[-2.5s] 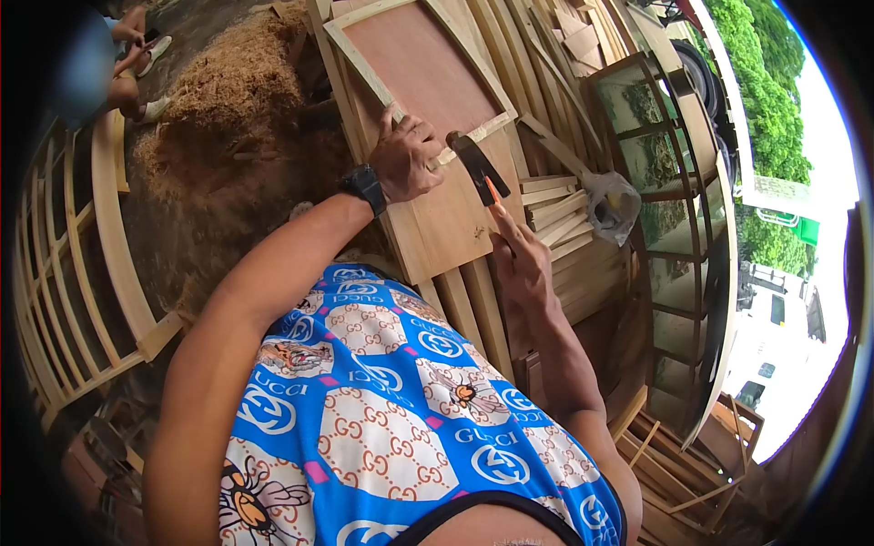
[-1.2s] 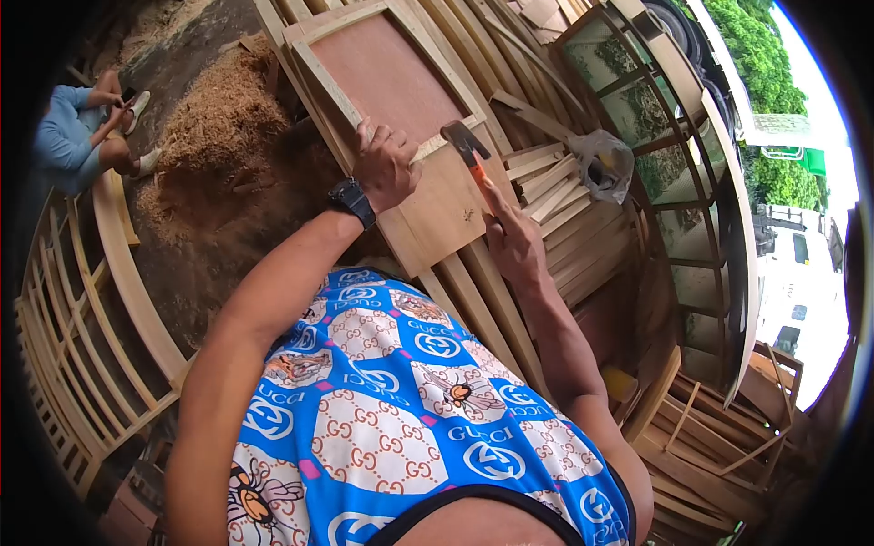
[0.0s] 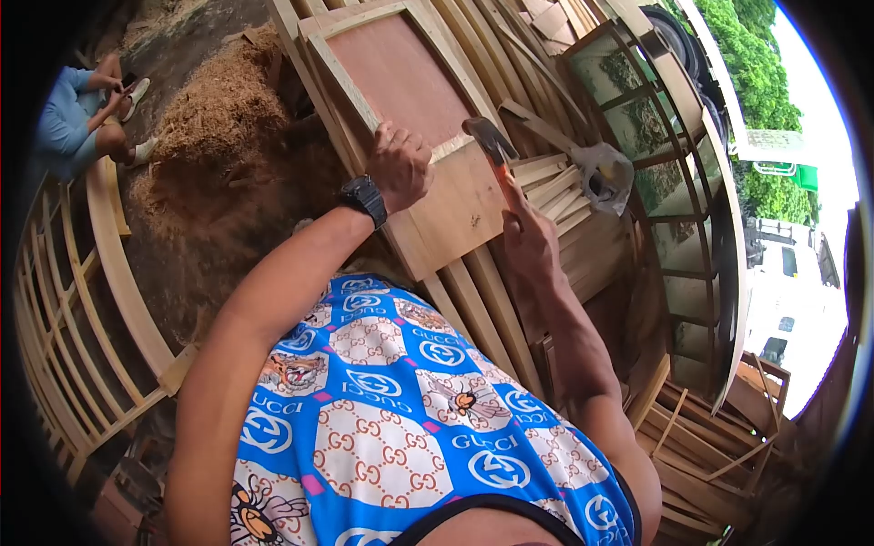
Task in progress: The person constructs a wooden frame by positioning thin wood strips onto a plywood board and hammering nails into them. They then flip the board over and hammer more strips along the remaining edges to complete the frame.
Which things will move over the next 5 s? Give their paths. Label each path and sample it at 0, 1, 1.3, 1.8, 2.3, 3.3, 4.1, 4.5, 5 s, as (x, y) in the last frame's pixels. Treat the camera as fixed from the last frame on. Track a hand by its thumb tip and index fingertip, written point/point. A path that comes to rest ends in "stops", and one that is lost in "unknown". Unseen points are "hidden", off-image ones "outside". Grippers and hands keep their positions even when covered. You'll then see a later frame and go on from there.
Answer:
claw hammer with orange handle: (504, 167) (485, 171) (498, 168) (512, 175) (479, 222) (424, 185) (445, 139) (476, 161) (452, 157)
plywood panel with wood strip frame: (396, 79) (385, 85) (383, 85) (396, 85) (381, 90) (387, 69) (389, 67) (396, 73) (400, 78)
left hand: (427, 165)/(423, 158) (433, 153)/(428, 151) (433, 152)/(427, 151) (423, 162)/(420, 151) (373, 166)/(375, 161) (385, 147)/(351, 101) (397, 151)/(359, 102) (383, 157)/(378, 118) (394, 149)/(393, 142)
right hand: (512, 218)/(506, 178) (511, 221)/(501, 181) (507, 219)/(506, 179) (514, 230)/(522, 187) (472, 266)/(476, 270) (459, 209)/(433, 174) (467, 187)/(453, 140) (492, 207)/(485, 159) (484, 196)/(471, 163)

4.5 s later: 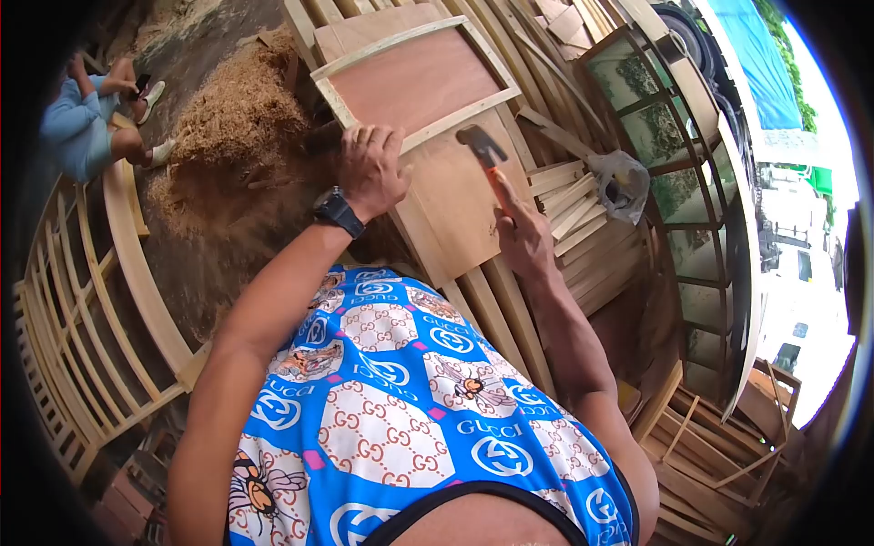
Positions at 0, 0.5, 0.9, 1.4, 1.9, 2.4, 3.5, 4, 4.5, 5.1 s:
claw hammer with orange handle: (493, 172) (470, 169) (490, 156) (512, 155) (484, 131) (479, 125) (486, 177) (471, 144) (463, 155) (484, 137)
plywood panel with wood strip frame: (414, 83) (418, 89) (417, 87) (402, 75) (389, 70) (389, 69) (404, 73) (402, 73) (403, 75) (404, 81)
left hand: (402, 166)/(397, 128) (413, 159)/(412, 152) (415, 157)/(412, 154) (374, 136)/(370, 125) (420, 114)/(415, 109) (420, 113)/(419, 106) (429, 167)/(417, 119) (416, 165)/(416, 121) (416, 166)/(419, 120) (424, 167)/(426, 122)
right hand: (509, 217)/(502, 171) (501, 207)/(488, 175) (509, 196)/(497, 154) (516, 196)/(516, 158) (502, 176)/(489, 128) (507, 164)/(495, 116) (504, 224)/(500, 182) (503, 196)/(483, 148) (505, 184)/(480, 142) (516, 192)/(491, 147)

